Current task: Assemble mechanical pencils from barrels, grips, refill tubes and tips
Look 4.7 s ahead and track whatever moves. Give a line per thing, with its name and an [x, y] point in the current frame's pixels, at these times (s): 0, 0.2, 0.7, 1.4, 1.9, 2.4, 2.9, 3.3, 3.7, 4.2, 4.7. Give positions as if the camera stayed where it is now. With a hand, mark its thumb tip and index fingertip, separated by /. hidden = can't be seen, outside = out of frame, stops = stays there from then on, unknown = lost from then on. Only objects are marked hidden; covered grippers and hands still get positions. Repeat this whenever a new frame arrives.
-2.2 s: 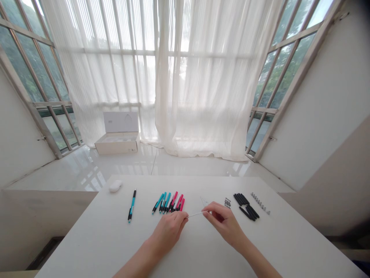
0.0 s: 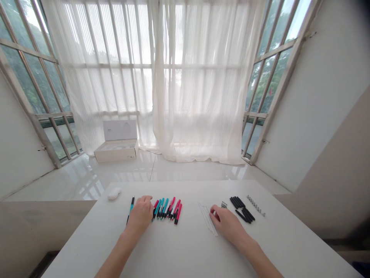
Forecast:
turquoise pencil barrel: [131, 210] [136, 207] [149, 199] [187, 228] [183, 230] [184, 228] [182, 230] [183, 227] [184, 228] hidden hidden
silver cone tip: hidden hidden [157, 193] hidden hidden [194, 227] [193, 227] [193, 225] [195, 227] [206, 209] [273, 213]
black pencil grip: [132, 201] [138, 199] [153, 196] [192, 228] [189, 230] stops
left hand: [148, 204]/[153, 199] [134, 203]/[138, 199] [146, 201]/[154, 195] [186, 234]/[192, 232] [187, 232]/[186, 234] [186, 229]/[185, 234] [187, 234]/[186, 233] [184, 228]/[186, 231] [186, 233]/[192, 227] [184, 230]/[193, 224] [184, 231]/[191, 227]
right hand: [213, 214]/[212, 218] [213, 213]/[213, 217] [212, 210]/[211, 215] [195, 230]/[191, 231] [196, 227]/[200, 240] [195, 229]/[198, 235] [194, 228]/[195, 234] [196, 227]/[192, 229] [195, 229]/[191, 229] [210, 210]/[206, 211] [272, 214]/[272, 214]

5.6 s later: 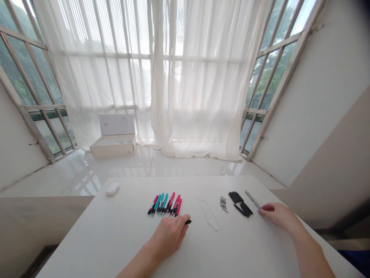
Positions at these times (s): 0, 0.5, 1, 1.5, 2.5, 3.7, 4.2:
black pencil grip: [188, 222] [192, 225] [193, 223] [190, 225] [191, 225] [195, 218] [196, 215]
right hand: [259, 209]/[263, 211] [202, 211]/[205, 219] [191, 226]/[190, 228] [192, 224]/[196, 231] [193, 221]/[196, 234] [198, 220]/[196, 221] [198, 217]/[196, 217]

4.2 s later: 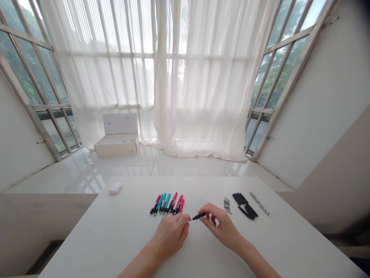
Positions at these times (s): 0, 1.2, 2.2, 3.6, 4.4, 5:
black pencil grip: [199, 216] [249, 210] [241, 208] hidden [242, 210] hidden
small metal spring: hidden [192, 222] [192, 223] [228, 214] hidden hidden
white refill tube: [191, 220] [191, 222] [191, 223] [196, 223] [196, 225] [217, 201]
left hand: [186, 225]/[190, 222] [186, 225]/[188, 229] [187, 227]/[188, 230] [188, 226]/[192, 227] [190, 227]/[189, 232] [185, 228]/[192, 223]
right hand: [201, 219]/[199, 218] [247, 207]/[252, 214] [243, 212]/[249, 218] [229, 214]/[231, 218] [198, 228]/[198, 229] [216, 198]/[213, 203]

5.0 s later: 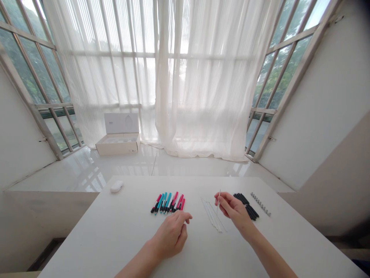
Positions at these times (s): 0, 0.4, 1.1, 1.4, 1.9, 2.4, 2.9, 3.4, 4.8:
turquoise pencil barrel: hidden [183, 213] [154, 191] [155, 202] stops
white refill tube: [219, 201] [217, 215] [215, 215] [214, 215] [213, 216] [213, 213] [213, 212] hidden [203, 216]
pink pencil barrel: [182, 205] [182, 205] [182, 205] [182, 205] [182, 205] [182, 205] [186, 210] [192, 233] [189, 224]
left hand: [185, 227]/[193, 222] [182, 216]/[185, 212] [152, 195]/[156, 189] [152, 203]/[158, 193] [160, 202]/[162, 196] [177, 211]/[179, 208] [185, 223]/[191, 224] [191, 234]/[197, 231] [188, 227]/[192, 228]
right hand: [217, 198]/[214, 202] [217, 205]/[217, 212] [216, 206]/[215, 212] [215, 208]/[214, 214] [213, 209]/[211, 214] [213, 206]/[210, 206] [216, 207]/[211, 209] [219, 209]/[220, 213] [207, 214]/[209, 215]

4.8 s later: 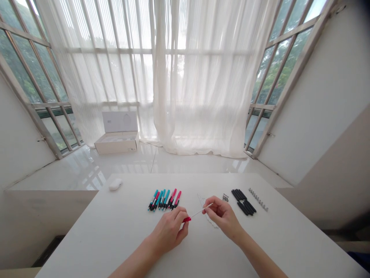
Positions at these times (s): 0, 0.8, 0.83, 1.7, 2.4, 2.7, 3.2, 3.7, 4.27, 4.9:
white refill tube: [201, 212] [192, 219] stops
right hand: [204, 209]/[206, 211] [194, 221]/[194, 224] [194, 221]/[194, 224] [196, 220]/[195, 223] [197, 220]/[196, 224] [197, 221]/[196, 225] [196, 223]/[196, 226] [238, 192]/[237, 195] [231, 209]/[231, 212] [227, 211]/[228, 214]

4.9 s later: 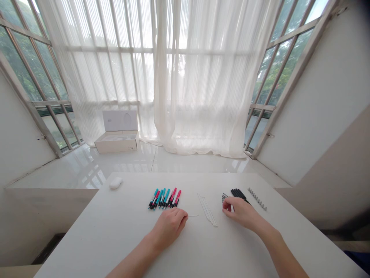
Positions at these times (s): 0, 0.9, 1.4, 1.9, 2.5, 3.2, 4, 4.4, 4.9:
small metal spring: [223, 208] [211, 211] [201, 216] [197, 218] [193, 222] [193, 216] stops
right hand: [227, 209]/[227, 213] [217, 214]/[216, 216] [208, 221]/[207, 222] [203, 221]/[202, 224] [195, 224]/[195, 227] [242, 205]/[242, 208] [239, 205]/[240, 206] stops

